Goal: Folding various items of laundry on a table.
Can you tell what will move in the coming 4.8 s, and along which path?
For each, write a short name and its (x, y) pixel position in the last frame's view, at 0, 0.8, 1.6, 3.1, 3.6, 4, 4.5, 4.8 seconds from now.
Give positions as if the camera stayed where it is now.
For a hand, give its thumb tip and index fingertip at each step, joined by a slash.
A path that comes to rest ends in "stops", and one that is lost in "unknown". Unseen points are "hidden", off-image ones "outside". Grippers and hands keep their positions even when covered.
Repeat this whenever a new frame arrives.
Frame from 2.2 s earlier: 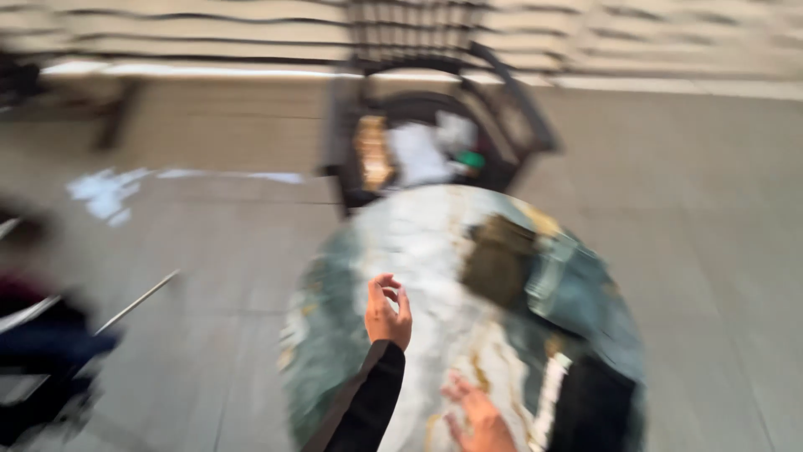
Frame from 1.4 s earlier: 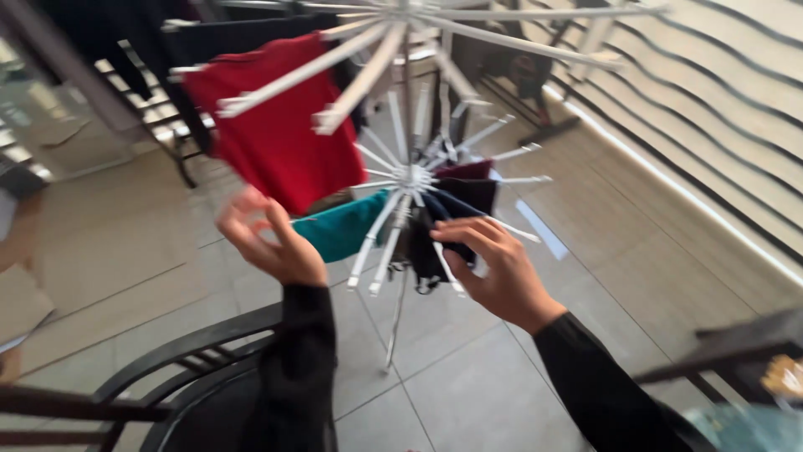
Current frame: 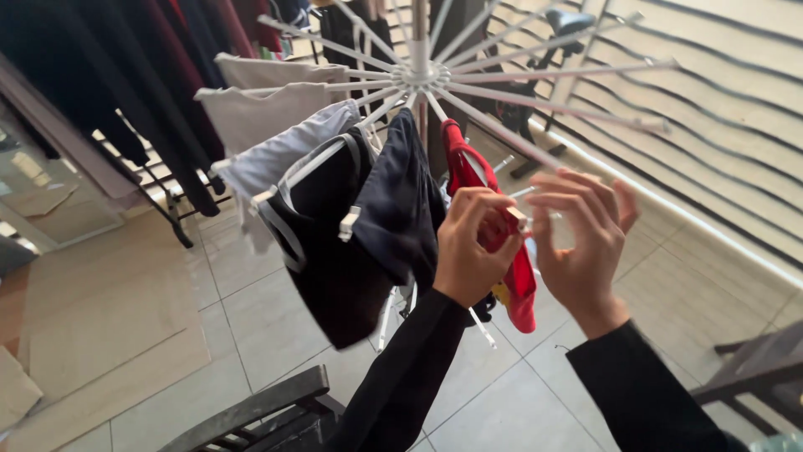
red sleeveless child's shirt with tiger print: (494, 232) (506, 254) (608, 211) outside outside outside outside outside
white rotating spoke drying rack: (420, 82) (595, 305) stops
left hand: (525, 233)/(510, 206) (503, 205)/(500, 198) (627, 160)/(612, 133) outside outside outside outside outside
right hand: (538, 202)/(531, 198) (529, 204)/(526, 200) (669, 88)/(665, 66) unknown

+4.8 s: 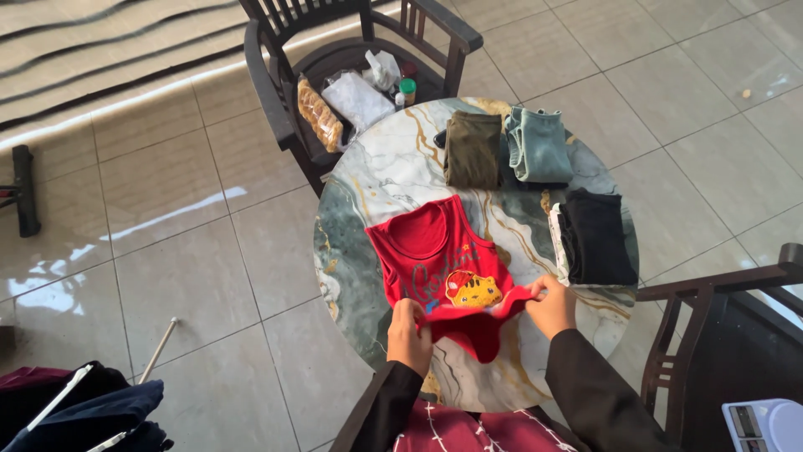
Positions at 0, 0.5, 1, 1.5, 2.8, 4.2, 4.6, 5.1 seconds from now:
red sleeveless child's shirt with tiger print: (447, 276) (462, 255) (432, 222) (458, 274) (463, 300) stops
left hand: (420, 326)/(418, 311) (365, 275)/(362, 260) (317, 165)/(319, 171) (479, 382)/(477, 354) (371, 321)/(376, 314) (372, 324)/(367, 313) (424, 364)/(443, 345) (447, 338)/(455, 306)
right hand: (528, 300)/(533, 293) (574, 245)/(568, 236) (556, 139)/(549, 123) (556, 253)/(545, 237) (539, 372)/(536, 365) (534, 326)/(546, 324) (494, 352)/(503, 331) (487, 344)/(492, 317)

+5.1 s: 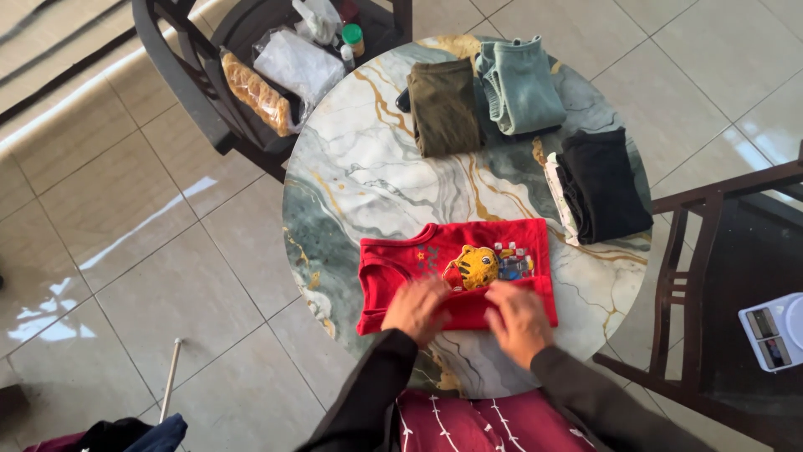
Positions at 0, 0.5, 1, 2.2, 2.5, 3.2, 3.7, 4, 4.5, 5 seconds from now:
red sleeveless child's shirt with tiger print: (457, 276) (456, 285) (458, 305) stops
left hand: (444, 315)/(446, 282) (392, 264)/(390, 241) (387, 289)/(393, 281) (460, 338)/(464, 290) (461, 332)/(459, 287) (451, 308)/(396, 271) (472, 321)/(448, 278) (456, 312)/(447, 272) (460, 304)/(448, 273) (481, 301)/(439, 265)
right hand: (486, 315)/(486, 287) (481, 282)/(471, 229) (511, 289)/(489, 276) (493, 332)/(473, 301) (488, 336)/(471, 300) (456, 306)/(493, 253) (485, 323)/(469, 279) (484, 299)/(462, 276) (489, 286)/(462, 275) (536, 310)/(504, 284)

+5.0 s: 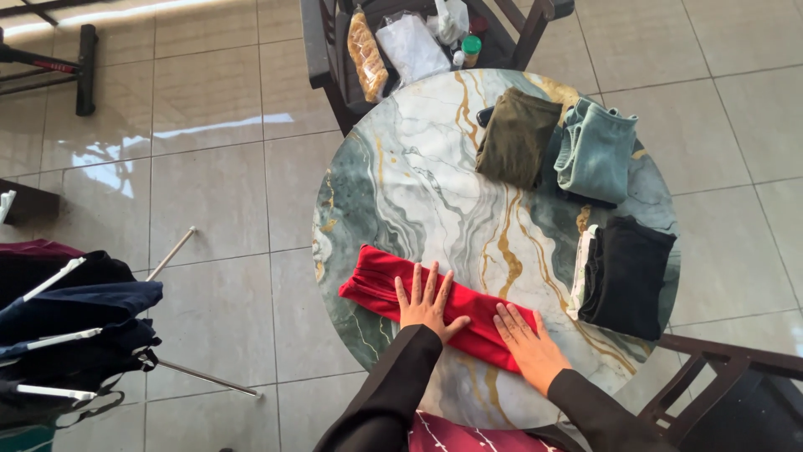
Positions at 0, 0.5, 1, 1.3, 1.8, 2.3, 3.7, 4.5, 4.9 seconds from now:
navy blue child's shorts: hidden hidden outside outside outside outside (197, 410) (534, 387) (535, 264)
left hand: (469, 320)/(449, 269) (460, 325)/(432, 258) (297, 359)/(261, 339) outside outside outside outside (473, 403)/(477, 361) (476, 241)/(483, 221)
right hand: (515, 356)/(497, 316) (455, 361)/(461, 305) (425, 338)/(421, 299) outside outside outside (389, 366)/(386, 350) (560, 375)/(575, 351) (636, 246)/(658, 236)

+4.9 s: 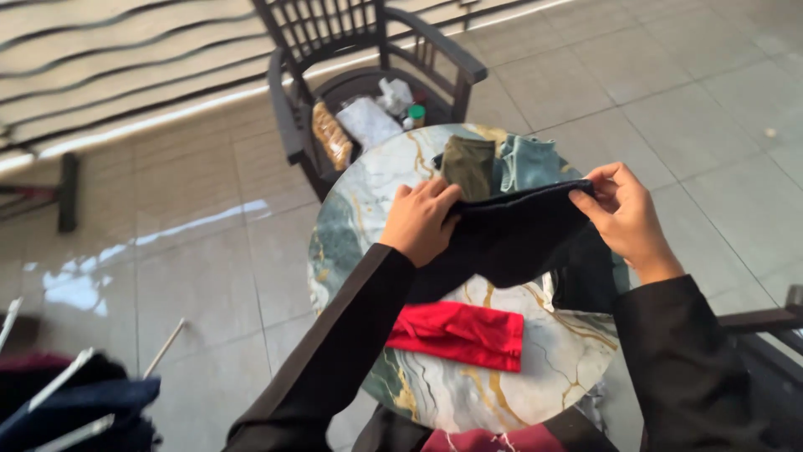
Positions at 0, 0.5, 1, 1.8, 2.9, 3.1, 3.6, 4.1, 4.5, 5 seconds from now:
red sleeveless child's shirt with tiger print: (445, 333) (445, 333) (445, 333) (445, 333) (445, 333) (428, 313) (434, 316) (423, 295) stops
navy blue child's shorts: (508, 239) (452, 255) (447, 262) (436, 248) (432, 229) stops
left hand: (456, 223)/(457, 204) (403, 263)/(417, 239) (407, 333)/(431, 298) (405, 314)/(417, 296) (395, 264)/(377, 247) (413, 321)/(420, 298) (430, 343)/(449, 318) (441, 366)/(445, 341) (439, 376)/(455, 339) (390, 270)/(404, 246)
right hand: (575, 199)/(588, 188) (435, 328)/(435, 309) (525, 329)/(511, 305) (516, 250)/(519, 248) (430, 267)/(433, 245) (466, 294)/(478, 289) (510, 342)/(506, 332) (488, 344)/(487, 327) (448, 370)/(455, 323) (434, 288)/(433, 247)

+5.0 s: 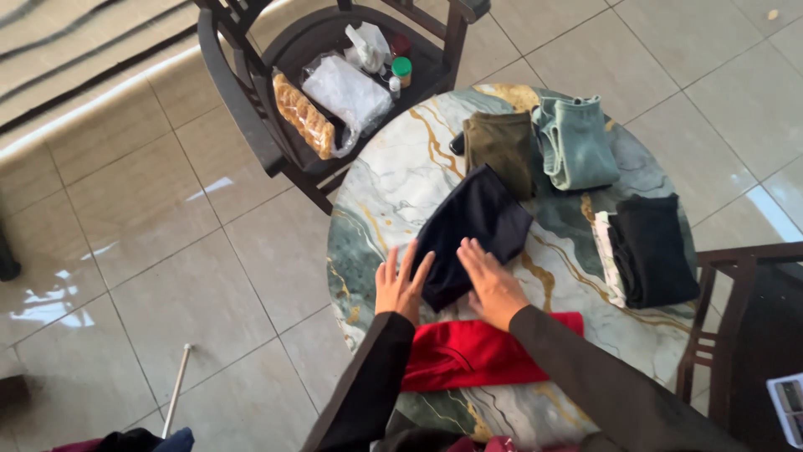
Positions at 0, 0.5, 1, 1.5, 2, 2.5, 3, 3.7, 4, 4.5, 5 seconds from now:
red sleeveless child's shirt with tiger print: (483, 353) (483, 353) (483, 353) (483, 353) (483, 353) (483, 353) (467, 373) (424, 363) (426, 356) (426, 354) (456, 350)
navy blue child's shorts: (470, 236) (473, 249) (467, 243) (482, 263) (516, 339) (527, 341) (488, 334) (425, 319) (428, 318) (440, 316) (438, 310)
left hand: (416, 285)/(429, 256) (432, 289)/(431, 273) (451, 254)/(430, 238) (463, 255)/(441, 251) (490, 341)/(474, 344) (516, 375)/(514, 329) (486, 356)/(471, 324) (400, 382)/(407, 384) (440, 370)/(435, 333) (445, 371)/(429, 325) (434, 351)/(424, 324)
right hand: (471, 297)/(464, 251) (478, 296)/(465, 282) (484, 258)/(510, 253) (499, 256)/(512, 267) (537, 326)/(557, 333) (545, 352)/(582, 334) (492, 381)/(504, 344) (441, 375)/(426, 350) (441, 386)/(425, 339) (457, 352)/(458, 321) (453, 344)/(456, 322)

